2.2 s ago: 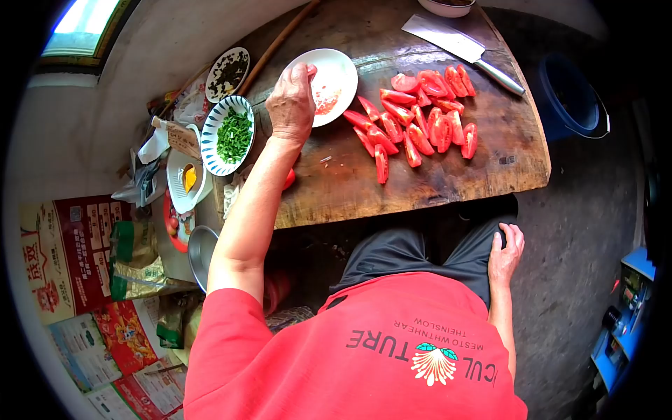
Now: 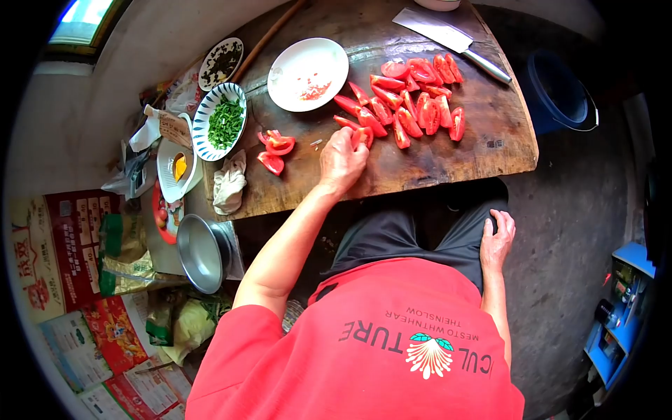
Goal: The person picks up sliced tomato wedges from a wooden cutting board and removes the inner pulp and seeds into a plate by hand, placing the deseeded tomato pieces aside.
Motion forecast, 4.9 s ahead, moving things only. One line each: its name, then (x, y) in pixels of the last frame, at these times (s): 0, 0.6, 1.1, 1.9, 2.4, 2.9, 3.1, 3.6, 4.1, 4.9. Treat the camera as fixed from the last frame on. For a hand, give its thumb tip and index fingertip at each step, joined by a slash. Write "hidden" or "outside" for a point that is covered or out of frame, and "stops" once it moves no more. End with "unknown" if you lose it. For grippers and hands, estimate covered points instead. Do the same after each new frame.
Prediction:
white plate: (308, 75) (308, 75) (308, 75) (308, 75) (305, 81) (448, 136) (501, 153) (504, 133) stops
tomato wedge: (362, 138) (343, 137) (301, 80) (306, 74) (280, 74) (432, 105) (492, 128) (516, 119) (534, 133) (524, 131)
left hand: (366, 139)/(355, 137) (343, 140)/(339, 140) (306, 86)/(310, 84) (307, 78)/(306, 78) (283, 77)/(285, 77) (423, 108)/(426, 102) (482, 128)/(478, 126) (509, 123)/(509, 120) (529, 140)/(525, 136) (517, 129)/(519, 125)
right hand: (488, 222)/(493, 212) (417, 194)/(418, 178) (313, 77)/(314, 71) (314, 71)/(309, 67) (332, 65)/(331, 59) (490, 149)/(488, 132) (535, 176)/(535, 162) (544, 151)/(549, 142) (538, 143)/(536, 131) (532, 135)/(529, 124)

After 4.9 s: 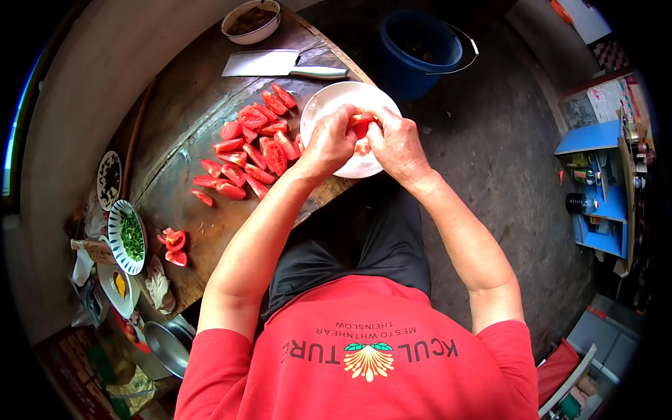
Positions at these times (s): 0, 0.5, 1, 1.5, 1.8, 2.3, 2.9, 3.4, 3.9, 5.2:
tomato wedge: (361, 124) (368, 120) (366, 125) (368, 128) (365, 129) (361, 129) (362, 131) (357, 131) (363, 110) (334, 129)
left hand: (356, 124)/(358, 118) (355, 123)/(356, 114) (352, 130)/(357, 112) (372, 135)/(369, 121) (366, 119)/(368, 129) (356, 124)/(352, 121) (362, 136)/(353, 133) (355, 119)/(357, 116) (342, 126)/(345, 102) (333, 128)/(338, 121)
right hand: (374, 122)/(367, 111) (381, 125)/(380, 112) (386, 131)/(382, 119) (379, 131)/(377, 120) (374, 131)/(371, 126) (377, 127)/(374, 126) (376, 134)/(373, 138) (370, 133)/(367, 138) (385, 117)/(384, 106) (344, 128)/(345, 128)

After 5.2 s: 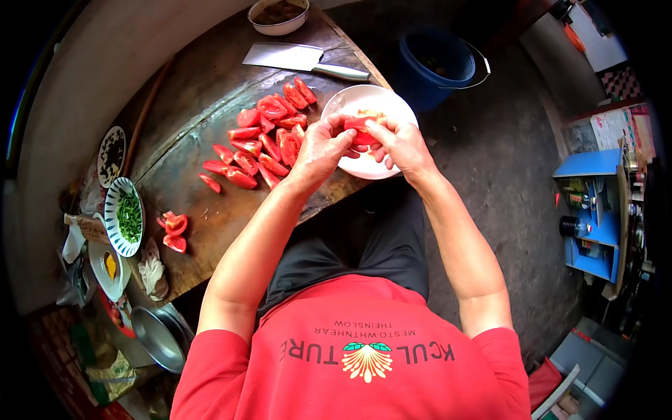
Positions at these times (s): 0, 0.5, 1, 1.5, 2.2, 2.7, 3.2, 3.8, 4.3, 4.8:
tomato wedge: (360, 128) (357, 131) (362, 132) (361, 134) (224, 161) (173, 196) stops
thin tomato wedge: (210, 183) (210, 183) (210, 183) (210, 183) (210, 183) (210, 183) (199, 191) (198, 194) stops
tomato wedge: (215, 167) (215, 167) (215, 167) (215, 167) (215, 167) (215, 167) (215, 167) (217, 170) (256, 143) (363, 132)
left hand: (358, 127)/(362, 121) (356, 129)/(355, 120) (358, 131)/(362, 122) (360, 127)/(364, 123) (218, 167)/(217, 156) (201, 193)/(196, 175) (199, 200)/(193, 195) (216, 178)/(212, 158) (253, 154)/(257, 146) (355, 130)/(357, 119)
right hand: (367, 128)/(367, 129) (370, 128)/(369, 137) (376, 127)/(372, 137) (370, 131)/(367, 122) (371, 122)/(370, 116) (348, 148)/(348, 144) (349, 166)/(347, 159) (347, 178)/(346, 173) (322, 155)/(320, 143) (379, 135)/(371, 122)

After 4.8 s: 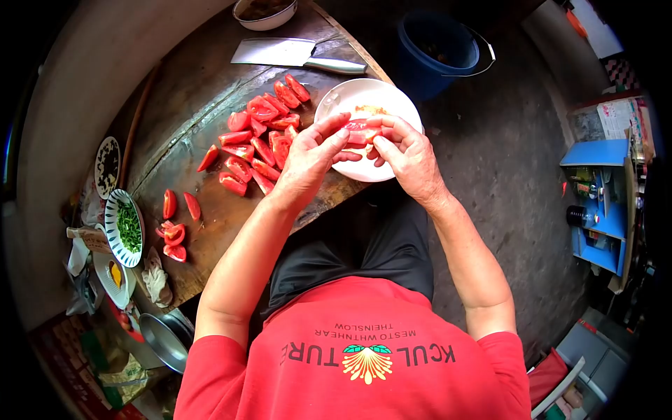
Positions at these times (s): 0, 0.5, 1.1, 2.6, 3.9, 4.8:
tomato wedge: (359, 133) (365, 136) (362, 132) (366, 133) hidden (189, 175)
tomato wedge: (208, 157) (208, 157) (208, 157) (208, 157) (209, 151) (360, 135)
left hand: (350, 134)/(352, 119) (358, 138)/(360, 126) (357, 120)/(362, 137) (376, 128)/(366, 149) (208, 157)/(206, 151) (360, 142)/(358, 144)
right hand: (377, 138)/(368, 122) (379, 137)/(371, 117) (375, 133)/(366, 111) (382, 124)/(372, 132) (345, 192)/(335, 183) (370, 134)/(364, 133)

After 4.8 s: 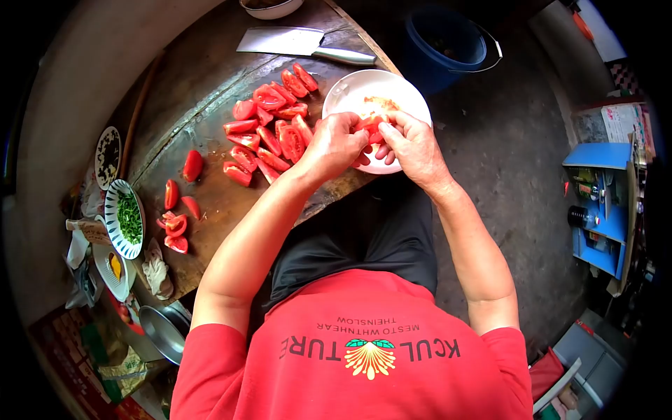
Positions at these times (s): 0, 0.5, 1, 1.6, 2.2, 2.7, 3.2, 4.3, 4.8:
tomato wedge: (371, 126) (377, 125) (373, 123) (387, 110) (287, 159) (199, 208) stops
left hand: (370, 133)/(367, 135) (370, 127)/(371, 135) (366, 125)/(367, 124) (352, 120)/(345, 102) (264, 164)/(275, 151) (215, 167)/(209, 161) (217, 156)/(216, 156) (214, 157)/(208, 153) (218, 171)/(214, 174)
right hand: (381, 125)/(374, 124) (386, 122)/(378, 121) (384, 126)/(381, 120) (400, 109)/(398, 114) (338, 165)/(333, 143) (340, 199)/(333, 188) (346, 203)/(340, 192) (352, 210)/(345, 200) (356, 212)/(347, 203)

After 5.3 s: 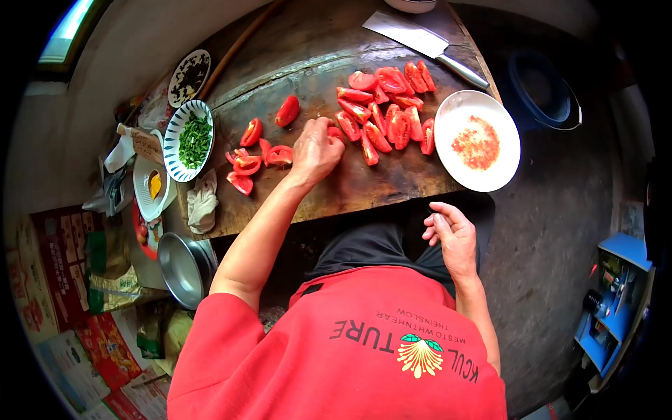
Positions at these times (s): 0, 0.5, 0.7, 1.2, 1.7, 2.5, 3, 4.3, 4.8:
tomato wedge: (334, 133) (459, 139) (483, 151) (483, 142) (488, 140) (490, 140) (483, 144) (300, 130) (300, 130)
tomato wedge: (349, 125) (349, 125) (349, 125) (349, 125) (349, 125) (349, 125) (349, 125) (459, 130) (474, 138)
left hand: (336, 137)/(329, 123) (458, 132)/(458, 121) (478, 146)/(481, 141) (480, 143)/(483, 138) (494, 147)/(487, 137) (485, 152)/(492, 135) (466, 149)/(479, 130) (459, 122)/(454, 122) (478, 136)/(474, 133)
right hand: (436, 216)/(431, 204) (462, 156)/(463, 137) (493, 153)/(488, 141) (496, 148)/(491, 133) (497, 142)/(491, 127) (493, 143)/(490, 127) (478, 153)/(481, 131) (473, 148)/(473, 130) (493, 144)/(488, 132)

